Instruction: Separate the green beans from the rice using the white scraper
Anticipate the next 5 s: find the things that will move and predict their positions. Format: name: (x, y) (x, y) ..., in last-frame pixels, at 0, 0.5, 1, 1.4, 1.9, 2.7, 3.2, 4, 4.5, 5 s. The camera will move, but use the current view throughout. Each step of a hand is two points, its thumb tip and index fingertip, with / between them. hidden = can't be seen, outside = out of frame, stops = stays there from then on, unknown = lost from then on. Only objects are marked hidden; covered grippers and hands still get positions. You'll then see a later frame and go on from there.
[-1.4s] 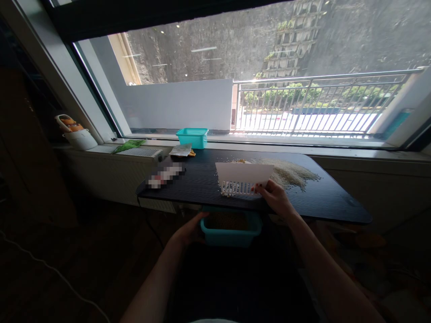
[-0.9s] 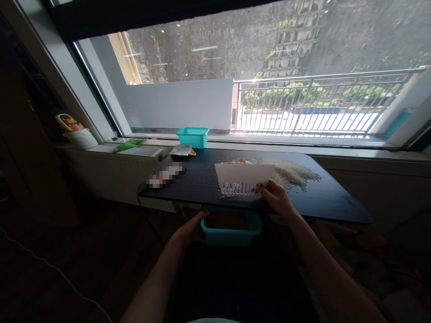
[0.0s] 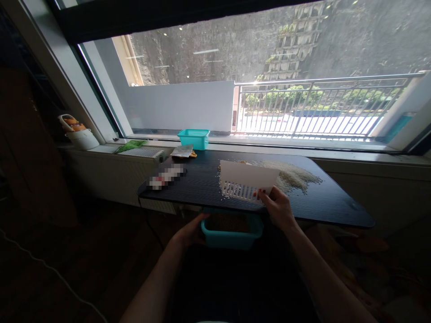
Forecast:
white slotted scraper: (248, 181) (250, 182) (258, 176) (280, 172) (257, 167) (245, 174) (258, 172) (247, 173) stops
right hand: (257, 190)/(258, 191) (257, 196)/(260, 202) (264, 187)/(265, 193) (284, 183)/(284, 189) (261, 179)/(261, 183) (255, 182)/(255, 187) (268, 177)/(265, 182) (259, 178)/(256, 180) stops

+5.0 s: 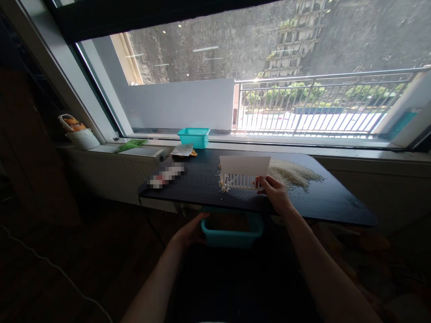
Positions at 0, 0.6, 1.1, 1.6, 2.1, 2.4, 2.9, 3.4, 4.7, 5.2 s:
white slotted scraper: (244, 171) (244, 172) (242, 172) (242, 173) (240, 174) (241, 174) (242, 176) (240, 176) (244, 167) (238, 166)
right hand: (258, 177)/(256, 179) (258, 176)/(255, 179) (257, 176)/(254, 179) (257, 177)/(254, 180) (256, 178)/(254, 180) (258, 177)/(255, 180) (259, 178)/(256, 181) (257, 179)/(254, 183) (255, 173)/(254, 177) (249, 169)/(248, 173)

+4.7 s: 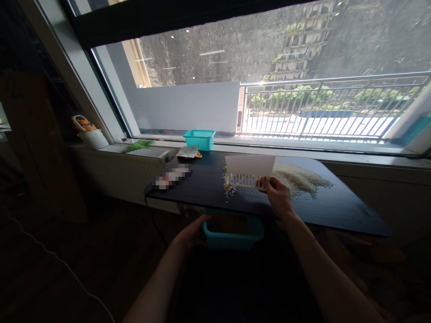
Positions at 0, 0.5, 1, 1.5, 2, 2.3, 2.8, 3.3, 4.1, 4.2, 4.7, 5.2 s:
white slotted scraper: (249, 170) (243, 169) (236, 169) (209, 170) (193, 176) (216, 177) (212, 159) (207, 185) (221, 171) (220, 171) (221, 169) (227, 168)
teal tub with beans: (233, 231) (230, 231) (216, 230) (204, 229) (193, 228) (194, 228) (216, 228) (224, 231) (228, 233) stops
left hand: (210, 214)/(214, 219) (207, 215)/(213, 220) (193, 217)/(201, 223) (179, 218)/(189, 223) (169, 218)/(179, 223) (170, 217)/(180, 221) (191, 212)/(199, 222) (200, 212)/(208, 221) (203, 217)/(210, 223) stops
right hand: (260, 176)/(259, 181) (254, 173)/(253, 176) (247, 173)/(245, 177) (218, 172)/(218, 175) (202, 177)/(203, 175) (227, 177)/(227, 175) (222, 158)/(219, 157) (225, 180)/(217, 178) (236, 171)/(233, 171) (236, 171)/(233, 171) (237, 168)/(233, 167) (242, 168)/(239, 168)

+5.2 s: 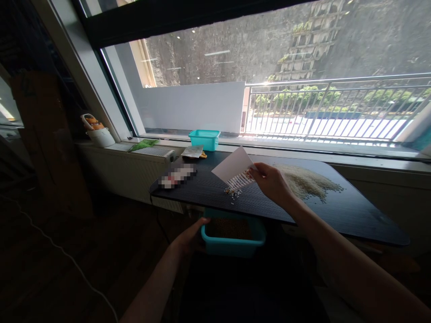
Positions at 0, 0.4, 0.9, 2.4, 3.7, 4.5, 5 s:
white slotted scraper: (234, 170) (232, 168) (227, 168) (225, 174) (250, 163) (207, 207) (219, 203)
right hand: (250, 170)/(246, 169) (247, 169)/(244, 168) (243, 169)/(239, 168) (242, 175)/(237, 173) (266, 169)/(265, 168) (229, 220)/(221, 215) (240, 217)/(227, 207)

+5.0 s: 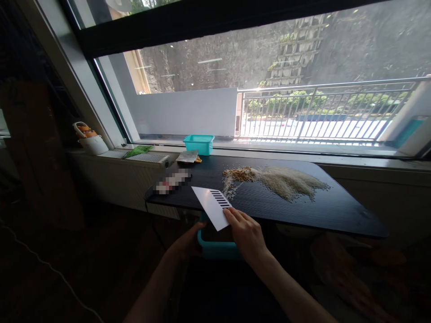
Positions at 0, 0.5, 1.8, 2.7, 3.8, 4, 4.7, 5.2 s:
white slotted scraper: (214, 206) (249, 190) (253, 175) (256, 179) (250, 180) (253, 173) (245, 175) (247, 178)
right hand: (234, 219)/(222, 210) (268, 207)/(256, 198) (260, 184)/(260, 186) (262, 188)/(262, 189) (261, 192)/(258, 191) (257, 180)/(258, 181) (251, 180)/(251, 180) (255, 185)/(254, 185)

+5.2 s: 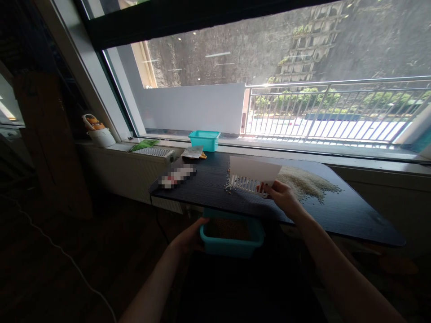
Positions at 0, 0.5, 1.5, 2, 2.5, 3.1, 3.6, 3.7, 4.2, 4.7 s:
white slotted scraper: (253, 176) (251, 178) (249, 193) (270, 170) (260, 171) (250, 173) (252, 179) (251, 180) (280, 184) (289, 198)
teal tub with beans: (232, 235) (231, 235) (231, 235) (233, 237) (234, 237) (237, 236) (241, 237) (242, 237) (244, 238) (247, 239)
left hand: (207, 218)/(214, 222) (207, 218)/(214, 222) (208, 217)/(214, 223) (210, 218)/(216, 223) (211, 217)/(216, 223) (214, 217)/(219, 221) (215, 216)/(222, 223) (217, 217)/(223, 224) (220, 218)/(226, 224) (222, 218)/(227, 224)
right hand: (261, 184)/(260, 184) (259, 186)/(258, 185) (267, 201)/(262, 200) (276, 178)/(275, 181) (266, 181)/(266, 184) (263, 184)/(261, 187) (263, 190)/(260, 191) (263, 190)/(259, 192) (289, 197)/(288, 201) (300, 214)/(296, 213)

